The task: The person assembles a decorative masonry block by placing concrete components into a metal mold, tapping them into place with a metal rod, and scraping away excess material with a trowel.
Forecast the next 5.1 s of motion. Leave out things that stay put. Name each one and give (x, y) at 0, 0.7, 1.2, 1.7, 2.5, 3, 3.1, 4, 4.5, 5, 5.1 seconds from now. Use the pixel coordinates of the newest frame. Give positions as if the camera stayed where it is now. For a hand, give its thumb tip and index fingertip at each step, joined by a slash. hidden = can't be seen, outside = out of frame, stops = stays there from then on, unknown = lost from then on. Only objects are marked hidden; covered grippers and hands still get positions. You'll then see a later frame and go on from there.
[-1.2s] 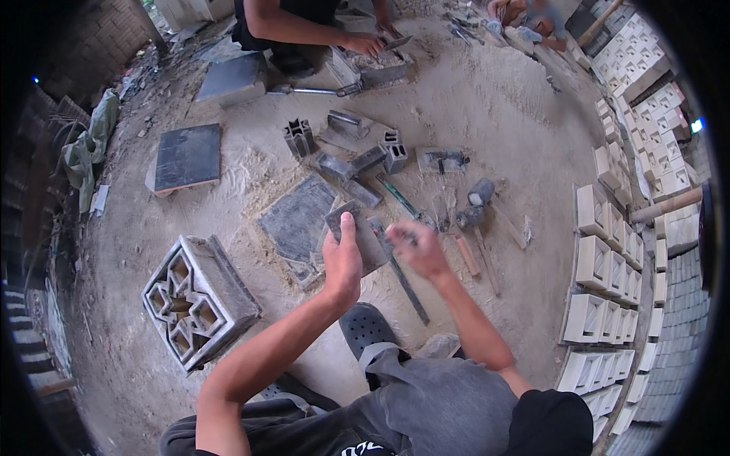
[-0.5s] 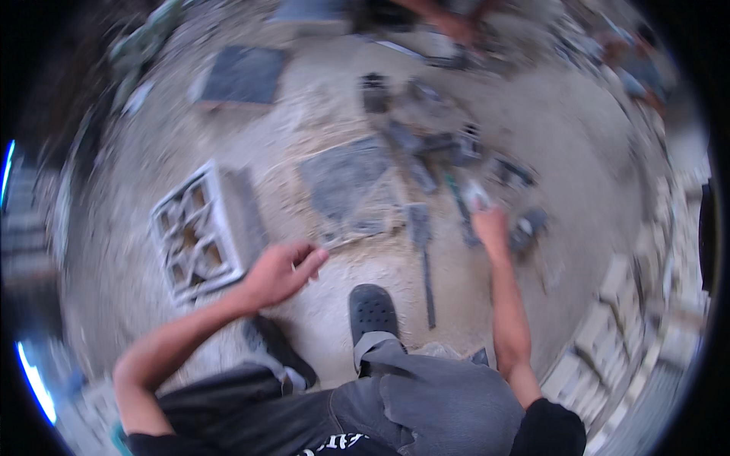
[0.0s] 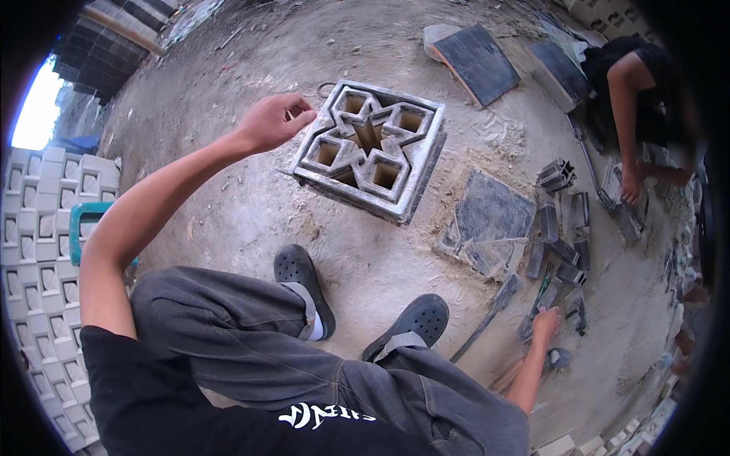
metal clamp rod with loop handle: (326, 89) (326, 89) (326, 89) (326, 89) (356, 90) (361, 89) (370, 89) (359, 81) (413, 65) stops
left hand: (314, 114)/(308, 113) (303, 104)/(296, 109) (306, 167)/(308, 180) (316, 207)/(321, 215) (338, 86)/(350, 88) (358, 84)/(357, 84) (359, 98)/(360, 84) (346, 80)/(340, 66) (347, 52)/(369, 59) (346, 94)/(350, 91) (345, 103)/(348, 101)
right hand: (543, 307)/(555, 307) (506, 295)/(514, 301) (497, 300)/(508, 295) (450, 282)/(461, 269) (493, 333)/(497, 334) (491, 335)/(495, 337) (491, 335)/(495, 337) (491, 341)/(494, 343) (484, 325)/(490, 327) (454, 213)/(463, 212) (449, 184)/(461, 185)

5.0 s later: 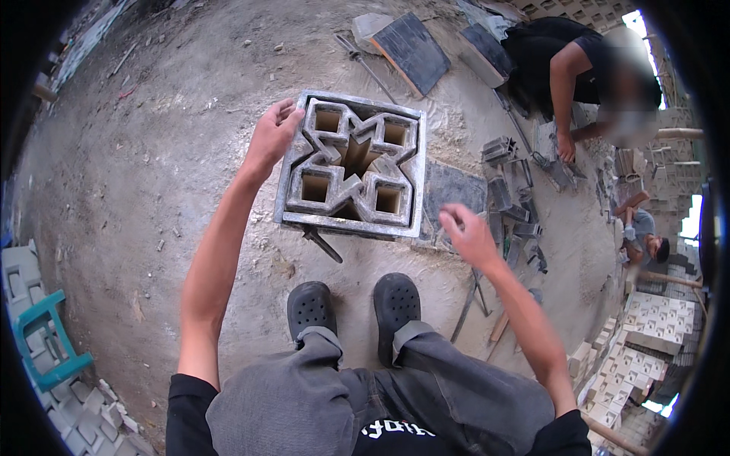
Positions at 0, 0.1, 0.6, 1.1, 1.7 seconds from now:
star-patterned metal block mold: (354, 165) (354, 165) (353, 166) (347, 165) (332, 164)
left hand: (301, 108)/(297, 102) (304, 120)/(298, 115) (284, 171)/(276, 169) (312, 234)/(297, 239) (307, 234)/(306, 231)
right hand: (442, 217)/(443, 212) (435, 192)/(437, 187) (396, 193)/(412, 179) (423, 114)/(411, 119) (377, 92)/(371, 105)

